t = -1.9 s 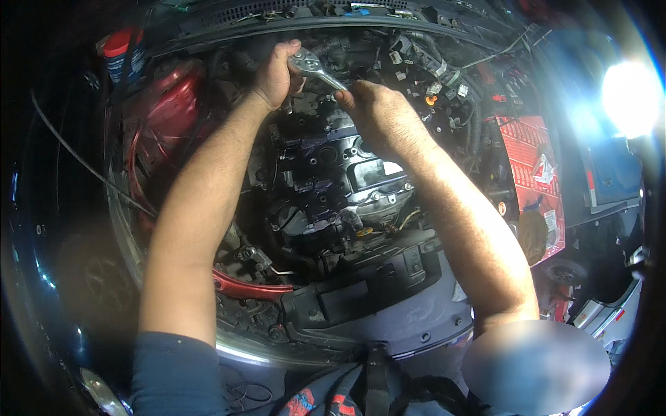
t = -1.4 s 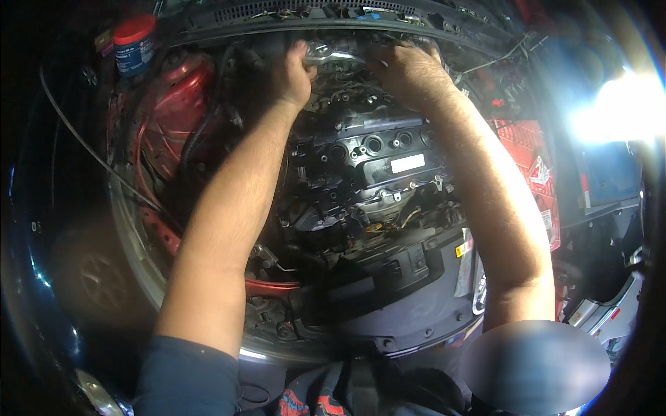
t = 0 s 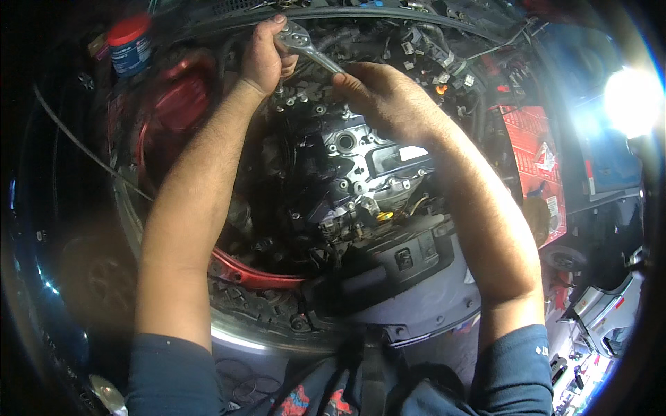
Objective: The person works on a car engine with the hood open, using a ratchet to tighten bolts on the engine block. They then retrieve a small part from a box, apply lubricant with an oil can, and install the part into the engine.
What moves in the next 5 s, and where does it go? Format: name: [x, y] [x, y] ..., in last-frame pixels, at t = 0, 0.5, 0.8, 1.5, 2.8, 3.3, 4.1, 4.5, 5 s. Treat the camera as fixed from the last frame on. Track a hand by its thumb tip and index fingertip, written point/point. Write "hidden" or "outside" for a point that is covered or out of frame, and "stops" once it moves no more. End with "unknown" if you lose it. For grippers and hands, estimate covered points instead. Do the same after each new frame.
chrome ratchet with extension bar: [323, 59] [311, 81] [326, 72] [326, 63] [309, 180] [370, 299] [450, 323] [444, 331] [444, 331]
left hand: [280, 18]/[287, 48] [260, 49]/[282, 64] [274, 42]/[294, 60] [275, 38]/[291, 65] [270, 132]/[294, 147] [347, 327]/[349, 287] [458, 356]/[461, 343] unknown
right hand: [339, 81]/[347, 90] [332, 101]/[340, 99] [330, 89]/[337, 91] [330, 86]/[346, 107] [317, 209]/[318, 239] [400, 325]/[401, 309] [474, 370]/[468, 363] [476, 401]/[459, 392] [465, 400]/[456, 394]

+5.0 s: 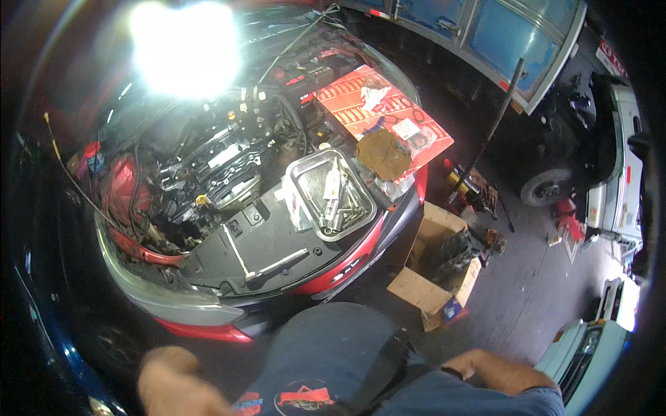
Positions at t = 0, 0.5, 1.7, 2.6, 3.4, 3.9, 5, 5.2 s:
small black engine sensor: hidden hidden hidden hidden [399, 253] [416, 259] [335, 294] [303, 305]
left hand: outside [270, 367]/[267, 362] [225, 364]/[228, 361] [409, 276]/[407, 276] [399, 257]/[398, 252] [418, 260]/[414, 256] [331, 270]/[340, 283] [303, 296]/[310, 299]
right hand: [446, 384]/[434, 381] [408, 334]/[407, 344] [370, 378]/[371, 376] [426, 366]/[435, 366] [407, 393]/[413, 395] [418, 390]/[424, 386] [371, 276]/[367, 276] [367, 266]/[363, 267]

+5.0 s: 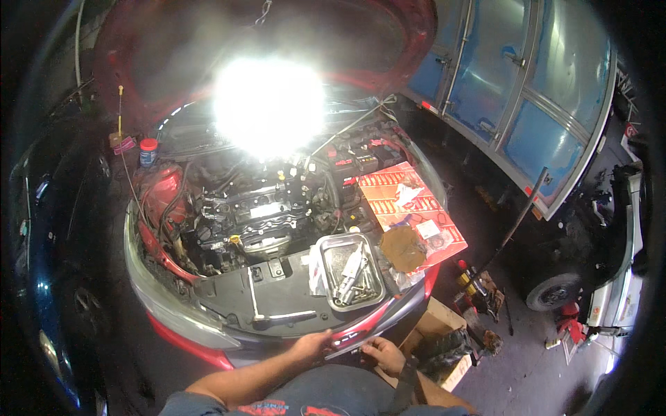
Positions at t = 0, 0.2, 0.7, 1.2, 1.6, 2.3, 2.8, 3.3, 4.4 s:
small black engine sensor: [327, 356] [296, 356] [220, 303] [213, 303] [214, 307] [210, 315] stops
small black engine sensor with metal tip: [360, 349] [358, 343] [303, 296] [312, 299] [325, 242] [304, 202] [303, 205] [303, 206] [308, 192]
left hand: [332, 334]/[335, 347] [300, 348]/[304, 353] [226, 309]/[225, 296] [217, 306]/[210, 290] [218, 311]/[209, 296] [213, 319]/[202, 303] stops
right hand: [364, 348]/[361, 347] [364, 339]/[360, 339] [298, 298]/[298, 293] [312, 291]/[313, 291] [326, 234]/[329, 235] [300, 205]/[308, 201] [304, 208]/[302, 203] [304, 209]/[302, 204] [308, 197]/[306, 191]

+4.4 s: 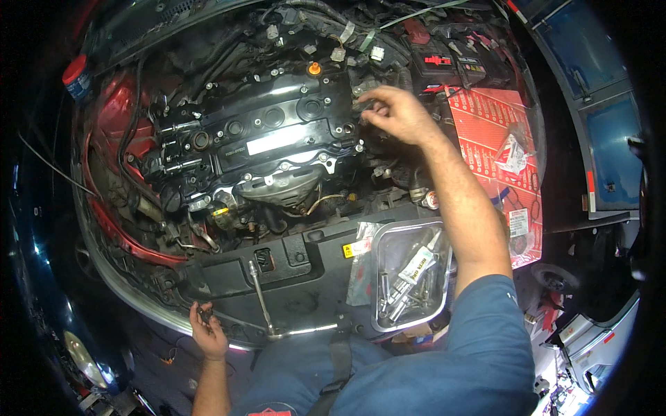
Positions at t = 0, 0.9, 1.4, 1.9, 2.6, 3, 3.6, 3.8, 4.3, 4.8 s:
small black engine sensor: [206, 314] [204, 315] [257, 341] [330, 365] [322, 383] [322, 376] hidden hidden hidden [314, 389]
small black engine sensor with metal tip: [365, 105] [378, 143] [340, 340] [350, 362] [340, 379] [347, 369] [347, 363] [354, 358] [344, 375] [334, 386]
left hand: [212, 318]/[193, 302] [210, 318]/[194, 303] [337, 347]/[339, 326] [352, 368]/[347, 357] [344, 386]/[343, 366] [345, 379]/[344, 361] [341, 366]/[341, 355] [343, 375]/[353, 367] [336, 379]/[339, 366] [334, 393]/[332, 378]
right hand: [365, 117]/[362, 103] [386, 152]/[377, 128] [350, 351]/[347, 328] [363, 366]/[351, 354] [356, 385]/[353, 371] [356, 376]/[354, 361] [362, 371]/[360, 359] [360, 365]/[355, 359] [351, 385]/[350, 376] [348, 388]/[344, 379]

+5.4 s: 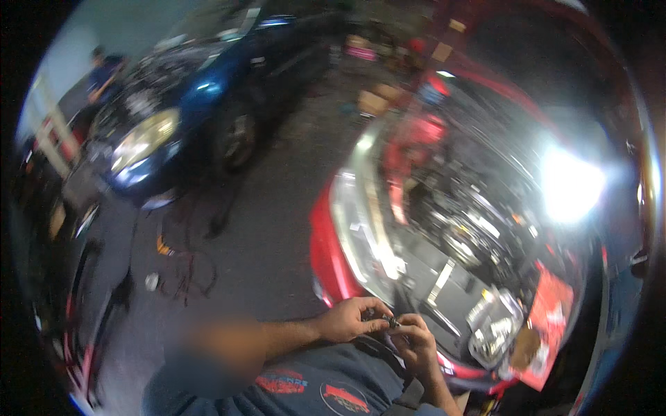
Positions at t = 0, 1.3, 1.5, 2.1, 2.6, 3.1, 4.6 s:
small black engine sensor: [371, 315] [94, 365] [81, 362] hidden hidden hidden hidden
small black engine sensor with metal tip: [391, 321] [109, 348] [74, 351] hidden hidden hidden hidden
left hand: [386, 325]/[390, 320] [109, 353]/[113, 353] [72, 356]/[75, 354] unknown
right hand: [391, 339]/[392, 329] [168, 287]/[172, 279] [175, 272]/[180, 268] [98, 275]/[101, 271] [72, 271]/[73, 270] [77, 271]/[78, 270] unknown

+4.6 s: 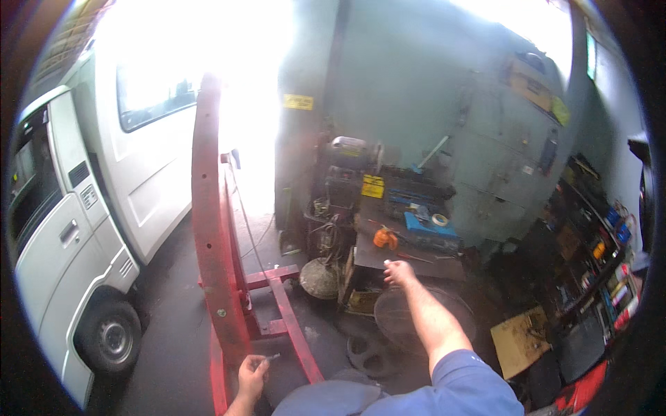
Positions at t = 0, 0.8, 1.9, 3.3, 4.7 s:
small black engine sensor with metal tip: [270, 359] outside hidden hidden hidden
orange oil can: [384, 238] [380, 242] [260, 382] hidden hidden
left hand: [267, 362]/[263, 360] outside unknown
right hand: [385, 262]/[386, 268] [386, 242]/[389, 243] [266, 390]/[268, 383] unknown

